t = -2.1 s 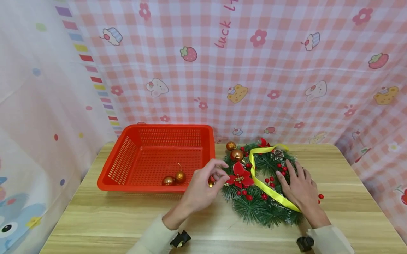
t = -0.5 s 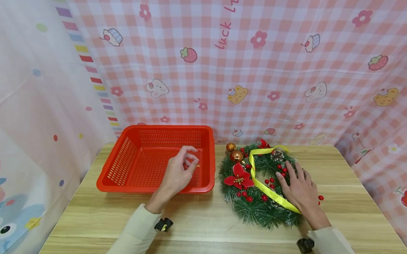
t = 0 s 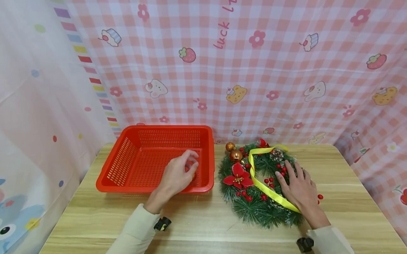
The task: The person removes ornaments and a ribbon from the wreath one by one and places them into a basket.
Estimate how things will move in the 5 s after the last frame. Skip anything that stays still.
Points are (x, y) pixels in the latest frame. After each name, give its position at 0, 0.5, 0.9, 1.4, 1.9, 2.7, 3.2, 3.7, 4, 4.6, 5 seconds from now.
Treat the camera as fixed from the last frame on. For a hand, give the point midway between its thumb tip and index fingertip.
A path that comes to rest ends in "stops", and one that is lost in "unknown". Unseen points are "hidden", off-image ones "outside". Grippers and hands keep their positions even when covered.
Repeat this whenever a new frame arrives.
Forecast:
shiny copper ball ornament: (236, 156) (236, 156) (236, 156) (234, 161) (233, 160) (233, 163) (234, 171) (235, 175) stops
glittery gold ball ornament: (230, 147) (230, 147) (230, 147) (224, 152) (223, 151) (221, 153) (217, 164) (217, 169) stops
left hand: (198, 160) (201, 159) (212, 164) stops

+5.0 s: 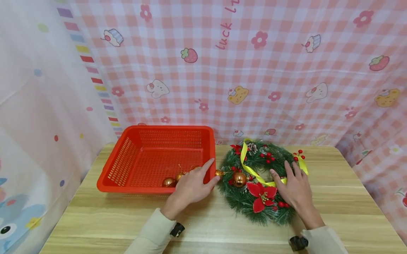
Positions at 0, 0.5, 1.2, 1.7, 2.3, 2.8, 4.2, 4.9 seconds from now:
shiny copper ball ornament: (238, 178) (239, 179) (241, 178) (244, 174) (251, 168) (254, 167) (257, 166) (247, 164)
left hand: (215, 165) (223, 166) (244, 173) (247, 169) (255, 164) (257, 162) (258, 159) (249, 158)

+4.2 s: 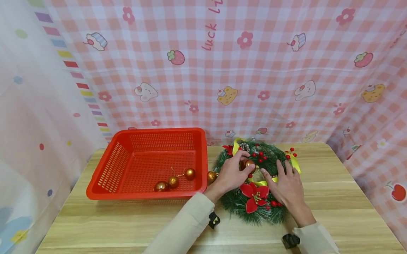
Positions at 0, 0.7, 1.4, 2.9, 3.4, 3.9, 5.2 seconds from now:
shiny copper ball ornament: (249, 166) (239, 164) (213, 162) (174, 168) (174, 168) (183, 185) (183, 185)
left hand: (250, 159) (241, 158) (216, 157) (178, 161) (178, 162) (179, 162) (208, 164)

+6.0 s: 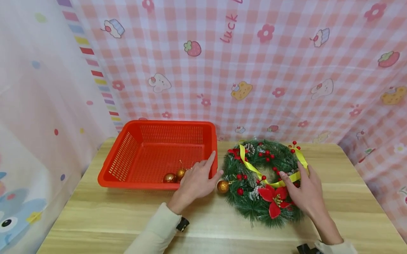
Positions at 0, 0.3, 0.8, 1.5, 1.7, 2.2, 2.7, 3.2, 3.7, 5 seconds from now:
glittery gold ball ornament: (223, 186) (223, 187) (223, 187) (230, 196) (231, 197) (233, 200) (233, 200) (233, 198) (232, 199) (234, 188)
left hand: (217, 159) (217, 159) (217, 159) (217, 159) (217, 159) (224, 164) (239, 182) (237, 184) (233, 188) (239, 181)
right hand: (285, 165) (278, 167) (278, 167) (277, 162) stops

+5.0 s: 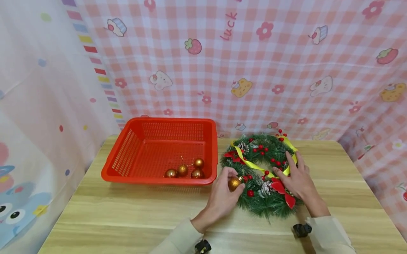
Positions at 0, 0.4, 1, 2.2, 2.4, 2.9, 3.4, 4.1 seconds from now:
glittery gold ball ornament: (234, 183) (235, 183) (236, 182) (187, 158) stops
left hand: (239, 177) (238, 177) (242, 177) (193, 152) stops

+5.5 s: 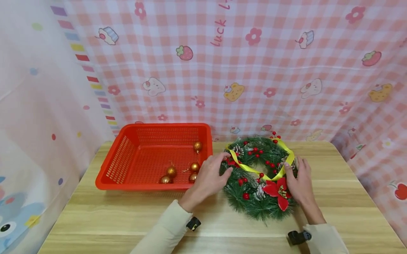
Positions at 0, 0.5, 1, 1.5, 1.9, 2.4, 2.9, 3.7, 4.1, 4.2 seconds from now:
yellow ribbon: (260, 174) (260, 174) (260, 174) (258, 175) (258, 167) (249, 154) (230, 137) (152, 118) (116, 124) (113, 126)
left hand: (230, 160) (245, 163) (253, 165) (254, 167) (253, 160) (243, 148) (221, 133) (139, 115) (103, 116) (102, 118)

